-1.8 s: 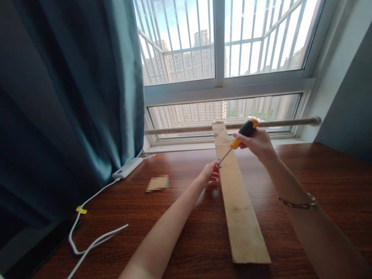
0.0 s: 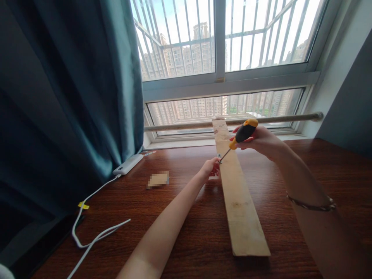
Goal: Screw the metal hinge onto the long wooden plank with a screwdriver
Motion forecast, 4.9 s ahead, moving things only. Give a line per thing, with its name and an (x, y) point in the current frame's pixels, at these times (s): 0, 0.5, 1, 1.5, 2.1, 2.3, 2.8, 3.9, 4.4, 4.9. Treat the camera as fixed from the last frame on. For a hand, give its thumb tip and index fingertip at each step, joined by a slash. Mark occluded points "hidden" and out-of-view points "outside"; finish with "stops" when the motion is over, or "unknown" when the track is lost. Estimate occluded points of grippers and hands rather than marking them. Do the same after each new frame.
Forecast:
right hand: (234, 145)/(235, 136) (232, 139)/(236, 134) (232, 135)/(240, 133) unknown

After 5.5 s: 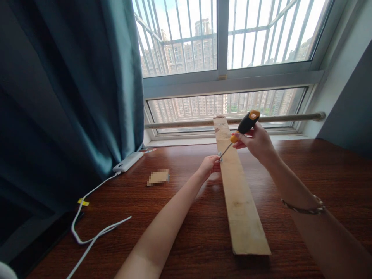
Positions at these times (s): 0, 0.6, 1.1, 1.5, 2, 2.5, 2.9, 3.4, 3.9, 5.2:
black and yellow screwdriver: (235, 138) (235, 140) (240, 138) (239, 138) (239, 137) (261, 157) (257, 169) stops
right hand: (232, 133)/(243, 129) (232, 134)/(244, 129) (240, 130)/(245, 135) (238, 130)/(244, 134) (237, 130)/(243, 133) (252, 147)/(260, 152) (247, 164)/(254, 165) (246, 166)/(253, 166) (222, 160)/(223, 158) (221, 153)/(221, 152)

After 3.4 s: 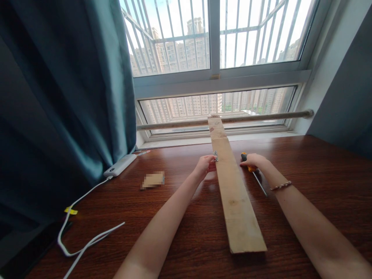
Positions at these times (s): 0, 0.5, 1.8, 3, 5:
small metal hinge: (216, 158) (216, 159) (217, 159) (208, 155) (153, 177)
small metal screw: (216, 153) (216, 153) hidden (221, 147) (220, 149)
left hand: (217, 158)/(218, 159) (217, 158)/(218, 159) (217, 158)/(217, 158) (212, 157)/(205, 159) (153, 175)/(147, 175)
right hand: (241, 164)/(248, 164) (218, 160)/(218, 158) (216, 152)/(217, 151) (221, 146)/(221, 146) (220, 148)/(220, 147)

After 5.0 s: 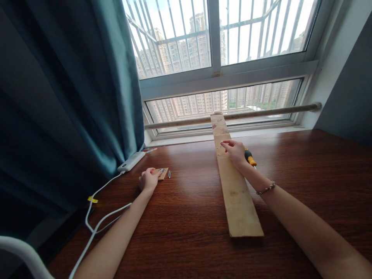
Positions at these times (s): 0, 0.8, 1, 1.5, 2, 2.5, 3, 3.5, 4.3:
small metal screw: (221, 144) (198, 164) (197, 166) (199, 172) (188, 169) (176, 172) (176, 172) hidden hidden
left hand: (160, 170)/(154, 170) (200, 168)/(201, 168) (197, 169)/(201, 170) (203, 174)/(205, 175) (188, 171)/(188, 172) (172, 174)/(173, 174) (173, 172)/(173, 173) (174, 171)/(172, 173) (173, 171)/(171, 170)
right hand: (221, 143)/(222, 143) (198, 164)/(198, 165) (196, 164)/(196, 168) (196, 171)/(197, 172) (194, 173)/(197, 165) (194, 176)/(195, 174) stops

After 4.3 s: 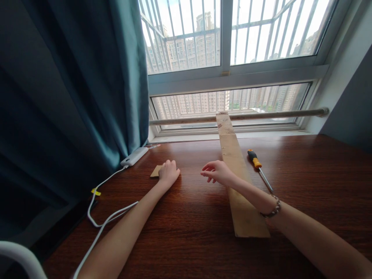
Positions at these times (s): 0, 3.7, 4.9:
long wooden plank: (235, 166) (146, 149) (144, 153)
black and yellow screwdriver: (257, 164) (257, 164) (200, 179)
left hand: (177, 168)/(175, 167) (139, 148)/(130, 146) (203, 182)/(197, 184)
right hand: (199, 173)/(202, 174) (249, 173)/(252, 177) (254, 170)/(247, 176)

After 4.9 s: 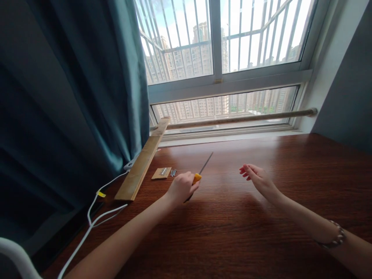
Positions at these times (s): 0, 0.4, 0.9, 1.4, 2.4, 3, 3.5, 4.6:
black and yellow screwdriver: (196, 178) (180, 173) (181, 173) (181, 171) stops
left hand: (199, 181)/(194, 182) (183, 171)/(177, 174) (183, 172)/(178, 173) (187, 177)/(180, 174) (232, 241)/(245, 218) (223, 219)/(235, 205) (224, 224)/(227, 201) (229, 220)/(223, 204)
right hand: (242, 167)/(239, 174) (236, 175)/(235, 183) (236, 176)/(235, 185) (234, 179)/(234, 186) (234, 258)/(208, 223) (230, 261)/(207, 233) (228, 255)/(209, 233) (225, 242)/(209, 232)

